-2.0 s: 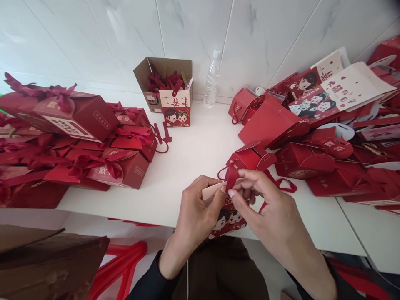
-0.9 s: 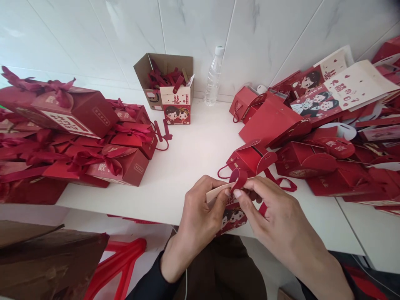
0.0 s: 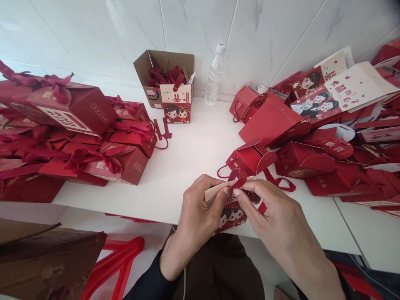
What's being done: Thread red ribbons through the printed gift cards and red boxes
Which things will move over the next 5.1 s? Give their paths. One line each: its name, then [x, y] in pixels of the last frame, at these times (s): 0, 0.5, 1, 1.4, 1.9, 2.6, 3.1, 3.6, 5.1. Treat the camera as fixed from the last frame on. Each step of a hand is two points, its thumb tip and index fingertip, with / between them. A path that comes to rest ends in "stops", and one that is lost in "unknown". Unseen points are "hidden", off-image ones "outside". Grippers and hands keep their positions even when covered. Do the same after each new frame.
red and cream gift box with cartoon couple: [231, 209] [234, 208] [234, 207] [235, 207] [234, 206] [234, 204] [233, 205] [234, 204] [238, 199]
dark red ribbon handle: [238, 178] [242, 178] [242, 178] [245, 178] [243, 177] [239, 176] [240, 177] [238, 177] [246, 176]
left hand: [227, 187]/[230, 189] [230, 189]/[232, 190] [229, 189]/[232, 191] [232, 189]/[233, 190] [231, 188]/[233, 189] [230, 189]/[233, 190] [231, 191]/[234, 191] stops
right hand: [241, 188]/[239, 196] [245, 189]/[244, 197] [243, 188]/[246, 202] [243, 189]/[242, 199] [242, 188]/[241, 198] [238, 185]/[235, 194] [238, 185]/[233, 195] [237, 186]/[236, 199] [248, 187]/[247, 195]

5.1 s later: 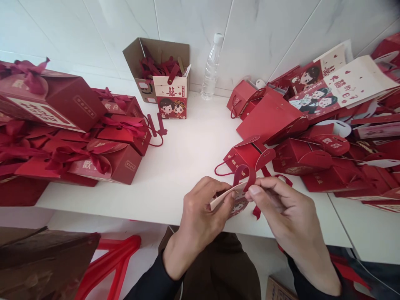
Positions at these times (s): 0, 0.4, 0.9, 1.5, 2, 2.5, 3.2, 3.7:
red and cream gift box with cartoon couple: [236, 199] [235, 201] [234, 201] [232, 198] [233, 198] [232, 195] stops
dark red ribbon handle: [245, 174] [239, 175] [238, 175] [237, 175] [237, 175] [236, 176] [237, 173] [236, 178]
right hand: [247, 186]/[246, 194] [241, 187]/[240, 195] [239, 187]/[236, 194] [238, 184]/[235, 194] [237, 187]/[233, 191] [234, 188]/[233, 190] stops

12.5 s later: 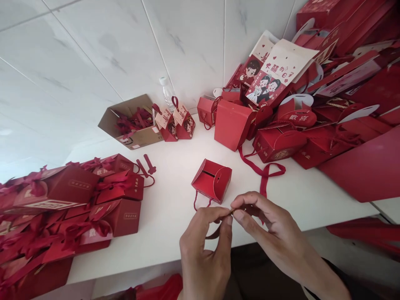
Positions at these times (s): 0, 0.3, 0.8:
gold strap handle with stud: [218, 228] [230, 233] [240, 249]
right hand: [235, 210]/[230, 208] [233, 211]/[233, 216] [231, 210]/[232, 218]

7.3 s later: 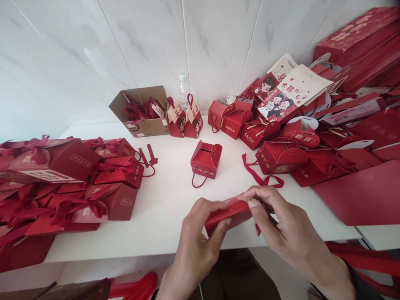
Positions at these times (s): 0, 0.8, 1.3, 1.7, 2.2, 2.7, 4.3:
gold strap handle with stud: [261, 220] [255, 220] [246, 216] [245, 216] [247, 217] [248, 212] [239, 218]
plain red tapered gift box: [229, 216] [225, 210] [219, 214] [219, 214] [221, 213] [221, 213] [223, 211]
left hand: [225, 217]/[226, 205] [230, 227]/[239, 225] [228, 221]/[233, 224] [232, 220]/[235, 223] [233, 220]/[236, 223] [230, 221]/[236, 222] [231, 226]/[240, 225]
right hand: [250, 202]/[243, 200] [259, 222]/[251, 217] [249, 218]/[251, 225] [247, 215]/[249, 223] [249, 217]/[253, 227] [251, 215]/[256, 223] [261, 227]/[245, 216]

